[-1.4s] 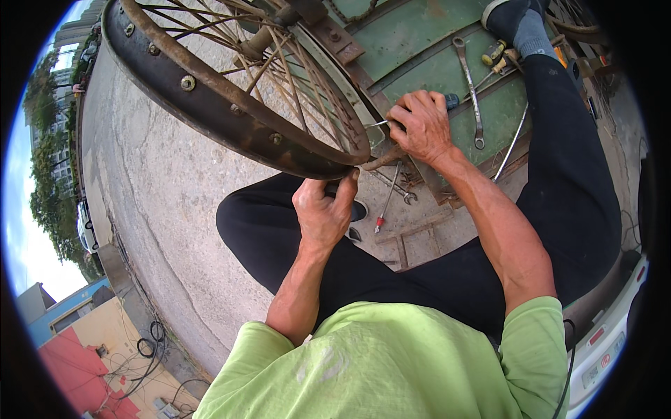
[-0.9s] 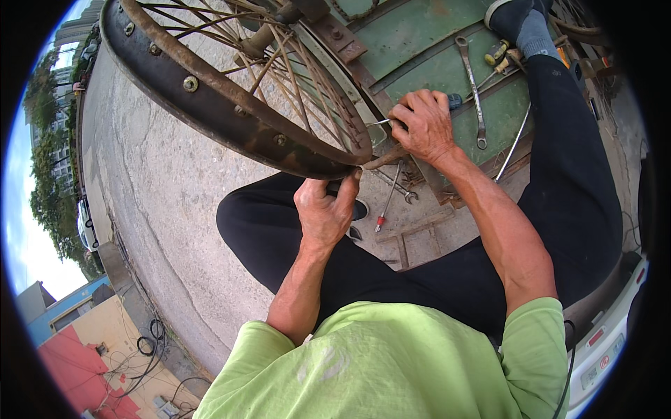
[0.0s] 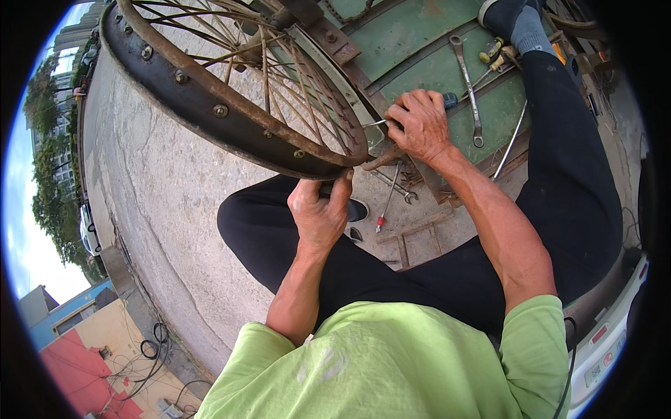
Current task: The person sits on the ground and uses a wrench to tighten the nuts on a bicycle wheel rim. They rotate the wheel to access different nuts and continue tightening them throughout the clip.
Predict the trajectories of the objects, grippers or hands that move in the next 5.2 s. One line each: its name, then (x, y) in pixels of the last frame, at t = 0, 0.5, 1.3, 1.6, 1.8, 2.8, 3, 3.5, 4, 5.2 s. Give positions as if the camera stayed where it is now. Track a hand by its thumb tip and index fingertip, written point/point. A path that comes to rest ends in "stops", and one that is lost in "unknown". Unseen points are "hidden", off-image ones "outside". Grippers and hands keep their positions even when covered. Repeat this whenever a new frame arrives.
left hand: (346, 168)/(339, 164) (347, 175)/(335, 166) (348, 173)/(337, 165) (352, 176)/(339, 168) (348, 176)/(335, 168) (355, 177)/(345, 170) (352, 180)/(340, 173) (354, 179)/(345, 171) (352, 174)/(344, 167) (343, 174)/(333, 166)

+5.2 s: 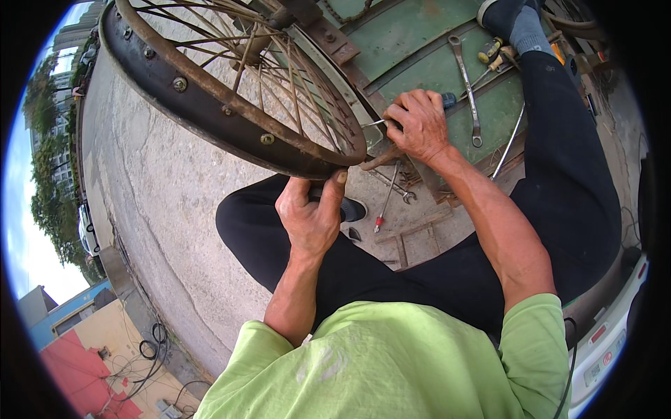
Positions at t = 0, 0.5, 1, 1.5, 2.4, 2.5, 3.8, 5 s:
left hand: (341, 174)/(331, 167) (340, 177)/(329, 169) (355, 172)/(338, 156) (312, 177)/(294, 170) (356, 181)/(345, 173) (355, 180)/(343, 172) (350, 169)/(340, 162) (333, 172)/(324, 168)

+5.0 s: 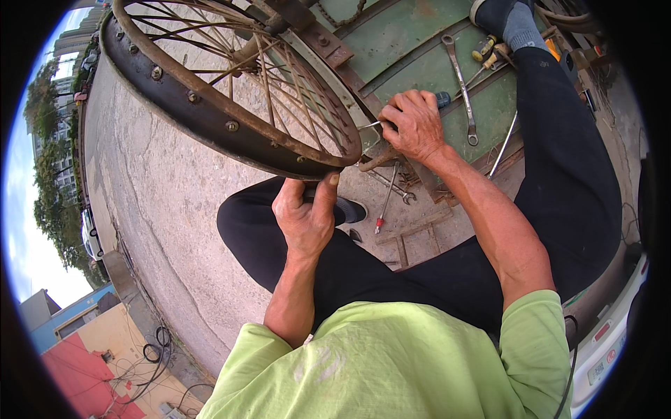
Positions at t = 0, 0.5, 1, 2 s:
left hand: (329, 173)/(321, 169) (344, 178)/(329, 169) (349, 173)/(338, 166) (339, 176)/(327, 168)

